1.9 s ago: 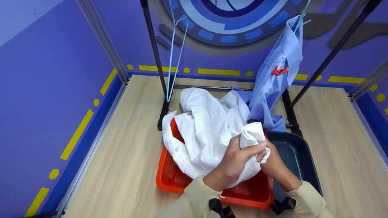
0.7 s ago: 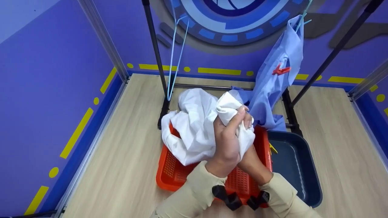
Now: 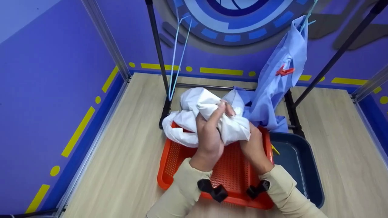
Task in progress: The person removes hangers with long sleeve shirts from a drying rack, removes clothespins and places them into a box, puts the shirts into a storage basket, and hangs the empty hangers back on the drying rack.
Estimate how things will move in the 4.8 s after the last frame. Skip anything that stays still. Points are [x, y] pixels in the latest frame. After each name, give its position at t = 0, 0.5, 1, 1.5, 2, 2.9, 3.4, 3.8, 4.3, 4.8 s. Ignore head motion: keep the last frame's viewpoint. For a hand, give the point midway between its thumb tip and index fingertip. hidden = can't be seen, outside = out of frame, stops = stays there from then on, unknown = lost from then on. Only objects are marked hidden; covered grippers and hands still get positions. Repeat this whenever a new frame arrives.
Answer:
white long sleeve shirt: [206, 112] [218, 116] [220, 116] [223, 114] [224, 113] [222, 114] [223, 113] [223, 112] [222, 111] [224, 114]
left hand: [226, 107] [206, 103] [211, 118] [227, 122] [224, 116] [225, 116] [227, 117] [228, 116] [227, 115] [230, 118]
right hand: [239, 127] [246, 120] [246, 118] [246, 118] [238, 121] [238, 125] [249, 133] [259, 140] [263, 145] [263, 145]

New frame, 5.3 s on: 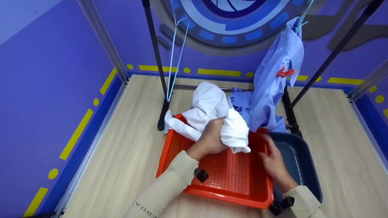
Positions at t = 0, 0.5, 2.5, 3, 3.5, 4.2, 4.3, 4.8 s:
white long sleeve shirt: [221, 114] [224, 121] [253, 157] [241, 152] [228, 147] [219, 149] stops
left hand: [236, 134] [246, 150] [259, 170] unknown

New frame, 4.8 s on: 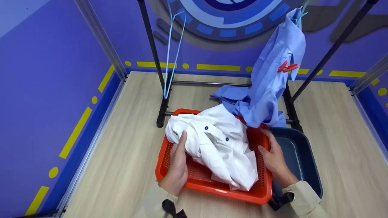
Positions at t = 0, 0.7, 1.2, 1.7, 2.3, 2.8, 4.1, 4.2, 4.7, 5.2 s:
white long sleeve shirt: [217, 144] [219, 145] [220, 149] [220, 153] [221, 152] [222, 152] [226, 157] stops
red clothespin: [286, 67] [286, 67] [286, 67] [286, 67] [286, 67] [286, 67] [286, 67] [286, 67] [286, 67] [275, 63]
left hand: [190, 133] [187, 115] [209, 135] [208, 151] [225, 143] [220, 151] [237, 129] [241, 115] [257, 86] [269, 77]
right hand: [262, 139] [262, 139] [262, 139] [261, 137] [258, 134] [257, 133] [265, 133] [266, 133] [264, 137] [263, 141]

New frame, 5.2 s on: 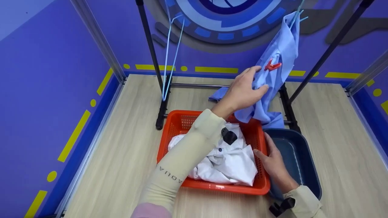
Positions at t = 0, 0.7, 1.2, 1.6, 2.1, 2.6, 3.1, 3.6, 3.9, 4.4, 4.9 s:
blue long sleeve shirt: [271, 78] [275, 77] [276, 77] [276, 77] [275, 73] [271, 72] [266, 73] [260, 75] [257, 79] [253, 85] [249, 89]
teal hanger: [296, 15] [297, 15] [298, 16] [299, 19] [294, 15] [289, 12] [283, 14] [273, 21] [267, 27] [261, 39] [252, 46]
red clothespin: [272, 66] [273, 66] [268, 64] [269, 62] [267, 58] [259, 56] [249, 60] [240, 69] [232, 75] [223, 85] [215, 92]
teal clothespin: [303, 19] [304, 18] [309, 18] [317, 19] [315, 10] [315, 5] [313, 4] [305, 8] [302, 15] [299, 27] [291, 32]
left hand: [266, 79] [270, 76] [268, 76] [267, 73] [266, 69] [258, 66] [248, 70] [239, 78] [233, 85] [225, 95] [216, 102]

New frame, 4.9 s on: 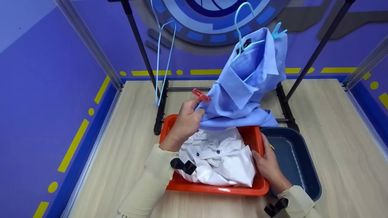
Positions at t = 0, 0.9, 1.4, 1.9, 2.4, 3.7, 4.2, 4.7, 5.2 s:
blue long sleeve shirt: [242, 90] [237, 98] [235, 107] [231, 113] [231, 119] stops
teal hanger: [241, 47] [231, 62] [229, 73] [227, 84] [231, 94] [236, 103] [238, 103] [239, 103] [240, 105]
red clothespin: [202, 96] [191, 108] [186, 116] [183, 123] [184, 130] [187, 133] [188, 133] [190, 137] [192, 140]
teal clothespin: [278, 31] [269, 46] [267, 59] [265, 71] [269, 85] [273, 97] [273, 98] [274, 100] [274, 104]
left hand: [209, 105] [198, 118] [193, 127] [190, 133] [191, 140] [194, 142] [195, 142] stops

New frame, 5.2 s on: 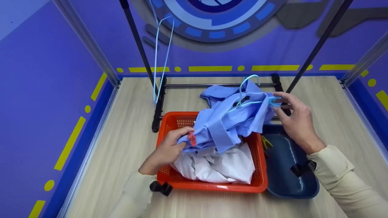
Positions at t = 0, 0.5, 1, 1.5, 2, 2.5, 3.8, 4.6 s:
teal hanger: [240, 103] [240, 103] [239, 103] [236, 101] [233, 100] [230, 97] [225, 96] [225, 96]
teal clothespin: [274, 102] [274, 104] [272, 105] [271, 106] [269, 108] [272, 111] [280, 135] [277, 149]
right hand: [275, 103] [276, 105] [276, 108] [275, 110] [276, 111] [277, 114] [278, 136] [277, 150]

